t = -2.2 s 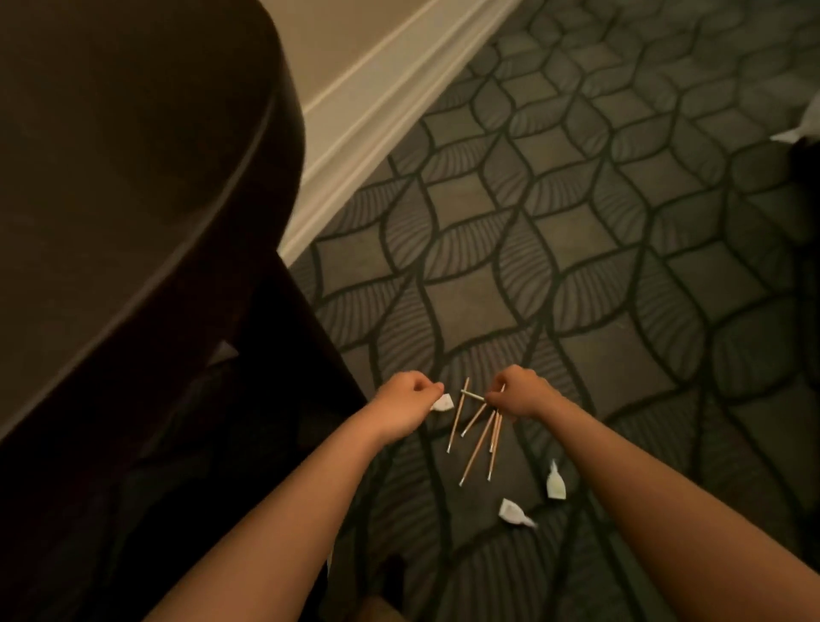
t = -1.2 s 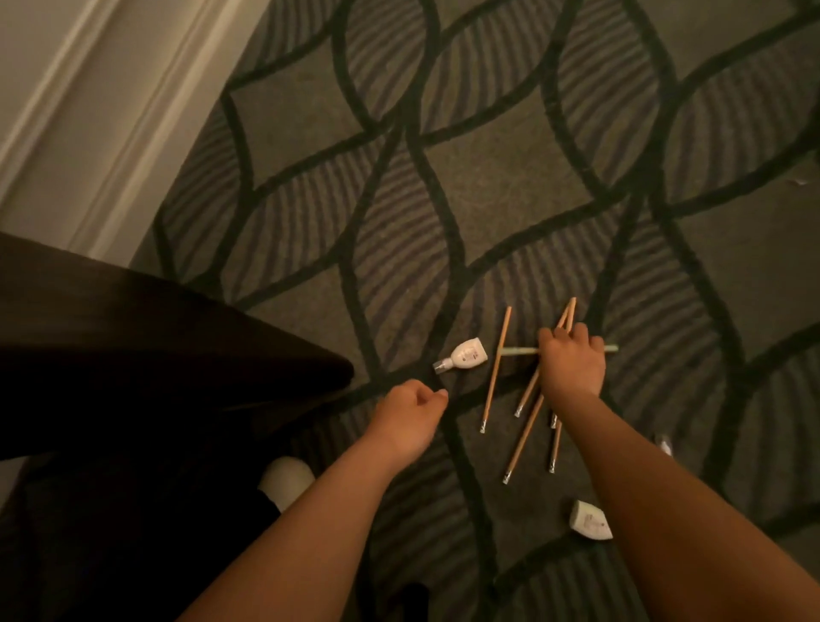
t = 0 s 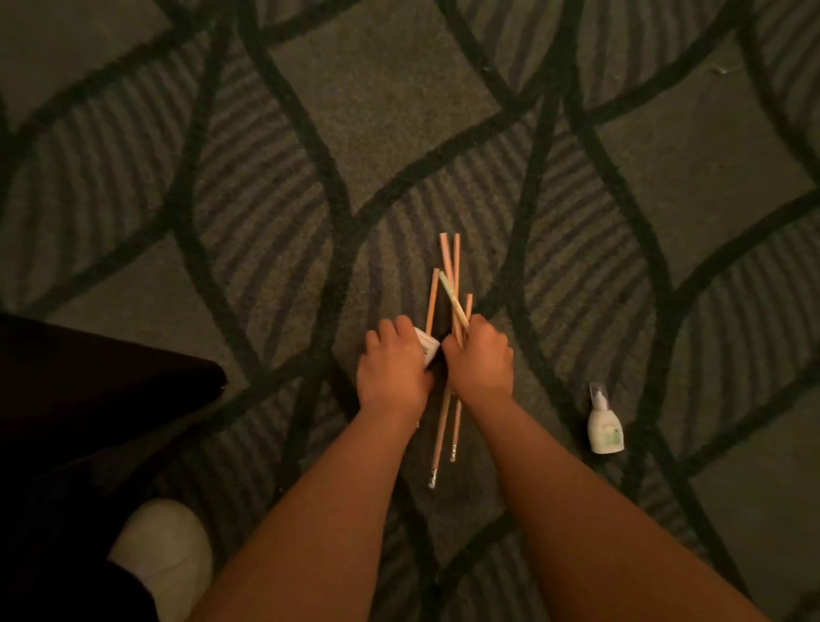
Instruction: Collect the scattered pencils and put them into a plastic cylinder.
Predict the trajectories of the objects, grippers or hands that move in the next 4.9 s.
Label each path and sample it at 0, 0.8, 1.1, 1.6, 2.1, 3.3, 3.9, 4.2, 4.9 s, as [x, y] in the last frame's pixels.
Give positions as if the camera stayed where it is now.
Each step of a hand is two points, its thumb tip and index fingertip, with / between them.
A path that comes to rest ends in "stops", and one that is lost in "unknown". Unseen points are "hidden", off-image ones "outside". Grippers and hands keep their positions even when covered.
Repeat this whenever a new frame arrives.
white correction fluid bottle: [424, 345] [419, 361] [446, 354] [449, 385] [402, 427] hidden hidden hidden hidden
pair of wooden pencils: [429, 321] [433, 372] [452, 344] [462, 373] [408, 446] hidden hidden hidden hidden
small bunch of wooden and green pencils: [455, 344] [466, 338] [517, 361] [604, 402] [560, 498] hidden hidden hidden hidden
left hand: [428, 362]/[404, 321] [437, 368]/[408, 345] [447, 364]/[428, 327] [465, 394]/[441, 377] [422, 455]/[399, 444] unknown
right hand: [452, 332]/[463, 335] [454, 325]/[462, 333] [517, 328]/[519, 339] [569, 420]/[606, 417] [520, 499]/[536, 471] unknown

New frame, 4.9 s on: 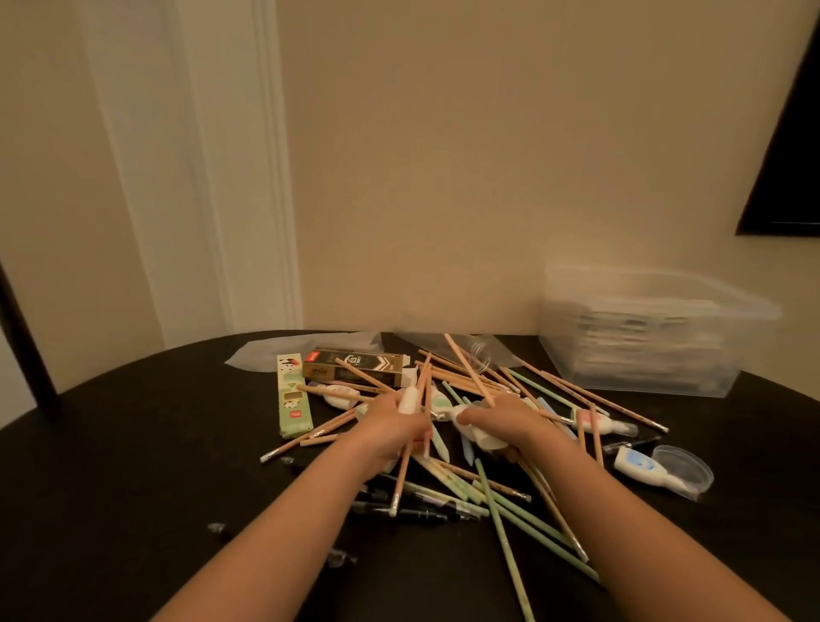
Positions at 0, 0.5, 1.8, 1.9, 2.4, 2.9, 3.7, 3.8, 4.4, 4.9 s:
white correction fluid bottle: [409, 401] [419, 400] hidden hidden hidden [429, 436] stops
pair of wooden pencils: [411, 436] [439, 444] hidden hidden hidden hidden hidden hidden hidden hidden
bundle of wooden pencils: hidden hidden [445, 443] [447, 439] [431, 413] [429, 395] [450, 402] [455, 406] [439, 401] [405, 397]
wooden pencil: hidden hidden hidden hidden hidden [517, 398] [467, 417] [467, 415] hidden hidden
wooden pencil: hidden hidden hidden hidden hidden [514, 400] [509, 383] [515, 380] [454, 401] hidden
left hand: [433, 431]/[414, 399] [434, 405]/[428, 373] [461, 423]/[447, 410] [458, 424]/[445, 420] [437, 383]/[438, 404] [431, 367]/[445, 382] [466, 373]/[484, 382] [474, 376]/[491, 390] [457, 366]/[474, 369] [418, 357]/[420, 379]
right hand: [454, 415]/[476, 411] [486, 401]/[480, 387] [495, 406]/[491, 411] [491, 411]/[493, 414] [491, 421]/[506, 422] [502, 399]/[511, 410] [474, 355]/[476, 370] [479, 353]/[477, 367] [451, 359]/[429, 371] [444, 420]/[456, 431]

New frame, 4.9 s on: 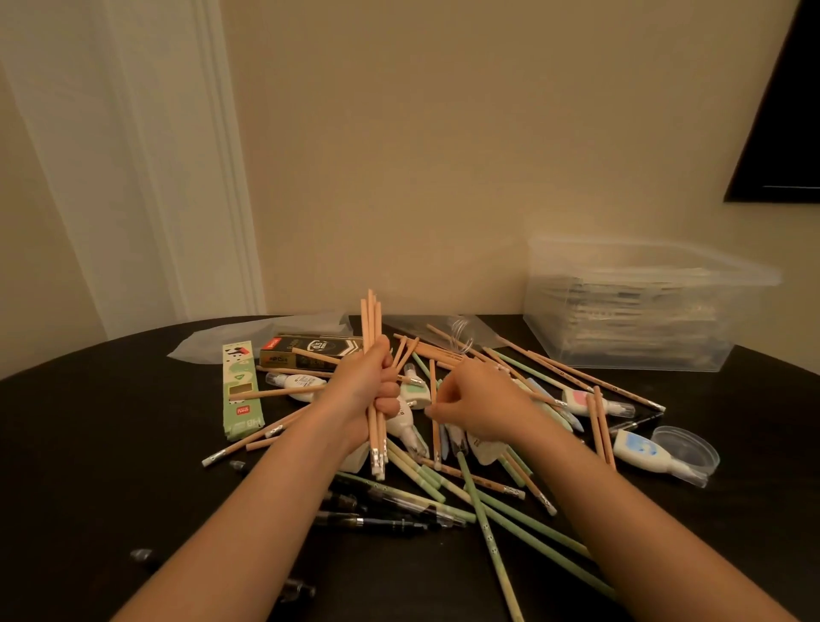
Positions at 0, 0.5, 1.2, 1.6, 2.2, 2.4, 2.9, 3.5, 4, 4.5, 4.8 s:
bundle of wooden pencils: [375, 383] [378, 388] [376, 383] [389, 393] [389, 395] [389, 395] [393, 398] [402, 399] [416, 398] [444, 423] [455, 436]
wooden pencil: [434, 410] [452, 398] hidden hidden hidden hidden hidden hidden hidden hidden hidden
wooden pencil: hidden hidden [541, 454] [541, 454] [541, 454] [526, 442] [530, 449] [509, 380] [456, 400] hidden hidden
pair of wooden pencils: [601, 430] [601, 430] [601, 430] [601, 430] [601, 430] [601, 430] [601, 430] [601, 430] [601, 430] [601, 430] [613, 470]
left hand: [391, 337]/[392, 362] [403, 343]/[404, 363] [372, 339]/[384, 350] [393, 346]/[402, 360] [398, 347]/[406, 362] [399, 348]/[407, 363] [411, 354]/[418, 365] [414, 359]/[425, 364] [417, 351]/[438, 352] [462, 376]/[475, 388] [491, 381]/[487, 406]
right hand: [422, 407]/[436, 419] [441, 398]/[463, 411] [432, 364]/[433, 395] [511, 405]/[507, 412] [500, 421]/[498, 420] [496, 423]/[496, 416] [497, 434]/[499, 417] [480, 362]/[480, 379] [423, 385]/[417, 389] [580, 409]/[607, 406] [578, 412]/[603, 400]

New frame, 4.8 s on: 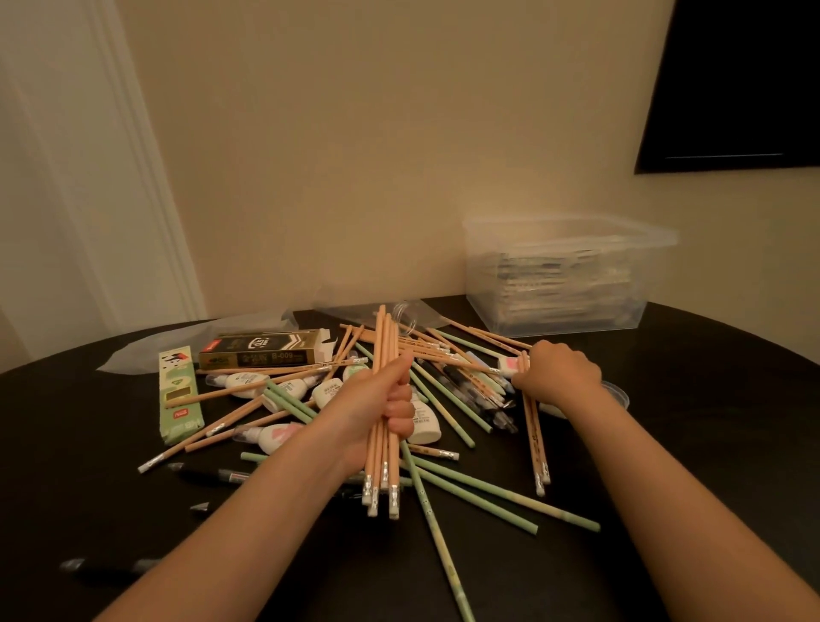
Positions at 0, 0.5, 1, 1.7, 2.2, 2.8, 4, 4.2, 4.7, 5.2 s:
bundle of wooden pencils: [384, 408] [363, 406] [332, 421] [304, 416] [306, 417] [314, 409] [274, 405] [277, 402] [241, 384] [260, 374]
pair of wooden pencils: [533, 421] [486, 398] [292, 416] hidden hidden hidden hidden hidden hidden hidden
few wooden pencils: [436, 353] [436, 353] [425, 350] [416, 348] [420, 346] [351, 362] [287, 391] hidden hidden hidden
left hand: [417, 353]/[413, 376] [388, 345]/[397, 368] [347, 359]/[367, 373] [316, 346]/[325, 371] [319, 352]/[327, 372] [304, 369]/[322, 366] [273, 347]/[294, 357] [260, 360]/[279, 359] [242, 338]/[251, 345] [287, 341]/[297, 357]
right hand: [509, 375]/[531, 362] [455, 339]/[463, 361] [323, 341]/[323, 358] [424, 358]/[431, 353] [438, 352]/[438, 345] [355, 370]/[356, 400] [280, 379]/[261, 374] [300, 362]/[273, 366] [335, 362]/[296, 379] [306, 362]/[287, 395]

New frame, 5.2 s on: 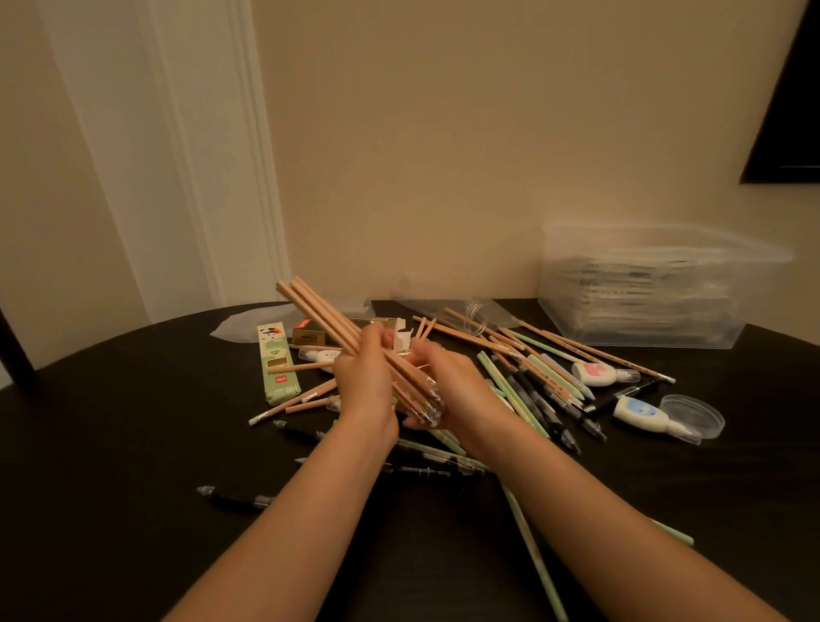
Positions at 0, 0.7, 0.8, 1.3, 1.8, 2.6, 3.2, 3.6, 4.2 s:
bundle of wooden pencils: [363, 350] [403, 332] [420, 326] [501, 296] [545, 294] [535, 259] [458, 238] [431, 257] [460, 281]
clear plastic cylinder: [445, 303] [445, 303] [445, 303] [445, 303] [447, 297] [433, 238] [340, 255] [334, 267] [336, 297]
left hand: [386, 323]/[395, 339] [418, 313]/[429, 326] [433, 311]/[444, 323] [511, 298]/[509, 301] [467, 336]/[482, 284] [449, 237]/[421, 190] [316, 193]/[305, 192] [359, 271]/[327, 216] [381, 317]/[376, 257]
right hand: [404, 344]/[385, 372] [445, 327]/[432, 338] [458, 321]/[445, 337] [538, 301]/[521, 312] [577, 298]/[565, 304] [572, 273]/[559, 277] [502, 250]/[483, 261] [476, 260]/[462, 281] [496, 256]/[494, 269]

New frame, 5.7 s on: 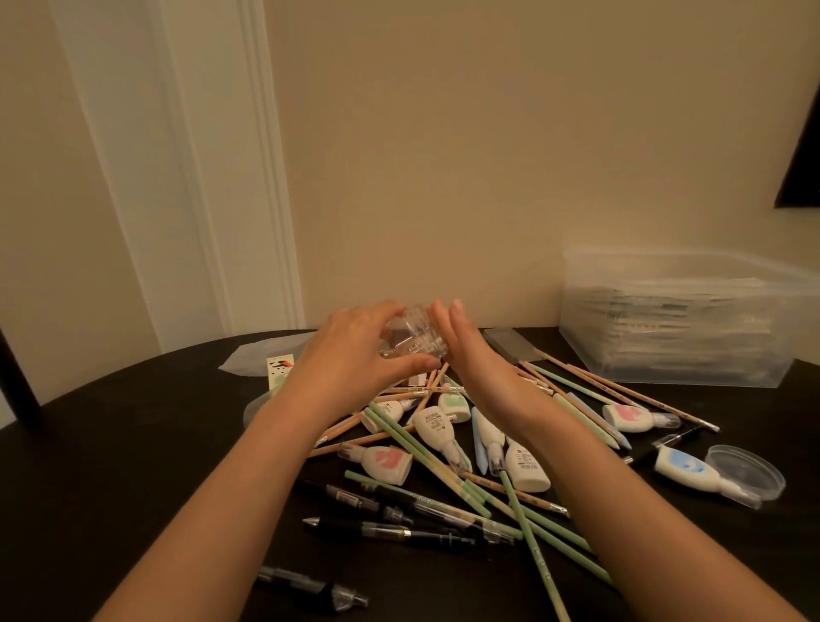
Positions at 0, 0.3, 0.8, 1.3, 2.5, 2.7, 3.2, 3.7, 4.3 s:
bundle of wooden pencils: [384, 350] [389, 358] [392, 344] [384, 337] [345, 370] [348, 366] [379, 370] [389, 363] [405, 351]
pair of wooden pencils: hidden hidden [505, 373] [518, 357] [486, 337] [474, 345] [461, 356] [439, 339] hidden
clear plastic cylinder: [346, 368] [340, 374] [365, 357] [352, 355] [339, 368] [340, 362] [371, 370] [373, 369] [378, 371]
left hand: [442, 356]/[415, 295] [440, 361]/[415, 300] [441, 334]/[412, 279] [429, 325]/[401, 277] [429, 369]/[417, 302] [428, 371]/[417, 298] [460, 385]/[450, 308] [459, 356]/[428, 295] [469, 353]/[428, 293]
right hand: [451, 302]/[426, 299] [459, 303]/[424, 308] [508, 372]/[509, 364] [527, 369]/[526, 350] [533, 320]/[524, 353] [543, 322]/[534, 350] [517, 337]/[493, 344] [469, 313]/[455, 302] [463, 356]/[432, 314]

